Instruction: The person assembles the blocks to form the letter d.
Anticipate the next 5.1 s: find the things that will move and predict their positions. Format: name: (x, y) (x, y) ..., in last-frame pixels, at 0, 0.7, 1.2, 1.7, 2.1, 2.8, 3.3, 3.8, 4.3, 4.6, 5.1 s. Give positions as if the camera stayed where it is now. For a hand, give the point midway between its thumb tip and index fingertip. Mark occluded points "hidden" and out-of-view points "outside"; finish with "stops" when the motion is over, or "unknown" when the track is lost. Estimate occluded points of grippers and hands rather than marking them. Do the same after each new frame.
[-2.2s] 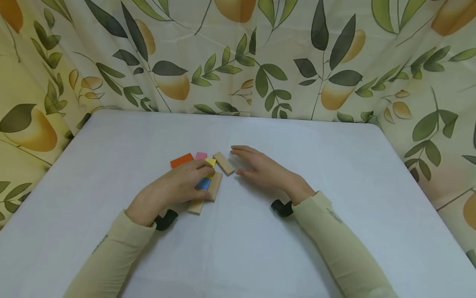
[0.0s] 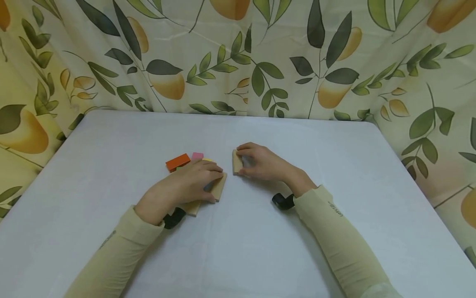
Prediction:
plain wooden rectangular block: (237, 162) (250, 162) (256, 162) (261, 161) (261, 159) (265, 154) (271, 153) stops
plain wooden rectangular block: (219, 187) (231, 186) (244, 189) (256, 186) (257, 184) (267, 178) (272, 177) stops
left hand: (228, 188) (240, 187) (254, 190) (263, 191) (265, 186) (274, 181) (279, 182) (282, 179) (266, 171) (252, 163) (227, 159)
right hand: (246, 162) (258, 163) (264, 163) (271, 161) (273, 160) (277, 159) (280, 165) stops

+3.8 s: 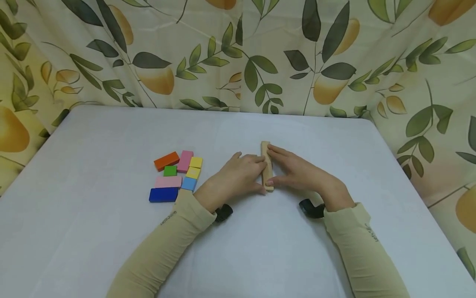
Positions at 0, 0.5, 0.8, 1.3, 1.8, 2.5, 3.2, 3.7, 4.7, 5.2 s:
plain wooden rectangular block: (266, 152) (266, 153) (266, 152) (266, 150) (266, 148) (265, 144) (265, 142) stops
plain wooden rectangular block: (268, 177) (267, 178) (267, 176) (267, 174) (267, 171) (266, 167) (266, 164) stops
bright pink rectangular block: (184, 161) (184, 161) (184, 161) (185, 161) (186, 160) (187, 159) (211, 155) (239, 175) (258, 186) (263, 187)
left hand: (275, 178) (258, 170) (243, 162) (218, 158) (200, 161) (199, 159) (223, 156) (250, 174) (262, 188) (268, 189)

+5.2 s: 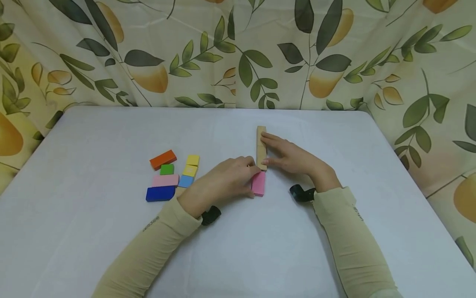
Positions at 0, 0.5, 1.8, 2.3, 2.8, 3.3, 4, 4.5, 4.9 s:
bright pink rectangular block: (259, 183) (261, 182) (263, 180) (262, 180) (262, 177) (262, 174) stops
left hand: (265, 185) (267, 184) (267, 180) (263, 178) (254, 168) (235, 160) (192, 156) (181, 157) (180, 158)

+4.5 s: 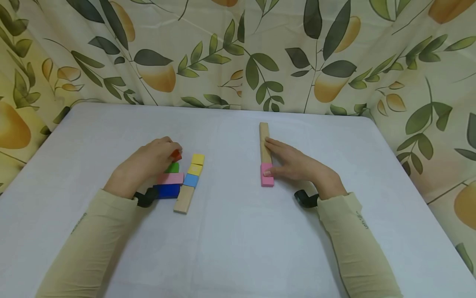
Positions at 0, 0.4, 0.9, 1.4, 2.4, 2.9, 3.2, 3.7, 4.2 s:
orange rectangular block: (174, 156) (175, 154) (186, 148) (207, 150) (247, 176) (253, 189) (253, 191) (251, 197) (257, 200)
left hand: (187, 156) (186, 157) (197, 151) (218, 151) (259, 178) (262, 192) (261, 194) (262, 200) (268, 201)

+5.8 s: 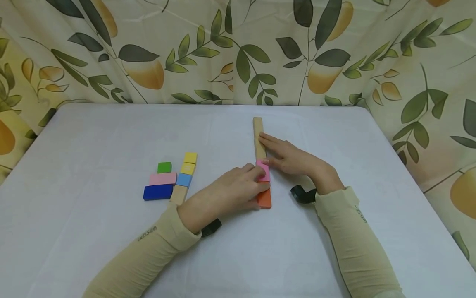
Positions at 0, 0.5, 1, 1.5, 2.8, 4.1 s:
left hand: (272, 197) (273, 196) (273, 196) (272, 197) (267, 192) (202, 152)

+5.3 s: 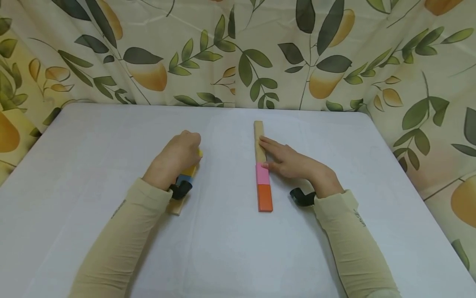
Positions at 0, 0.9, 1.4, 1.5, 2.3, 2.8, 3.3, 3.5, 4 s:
small yellow square block: (199, 154) (231, 152) (244, 150) (245, 150) (250, 153) stops
left hand: (205, 155) (239, 150) (253, 149) (254, 149) (258, 150) (260, 150) (260, 150) (259, 148) (255, 145)

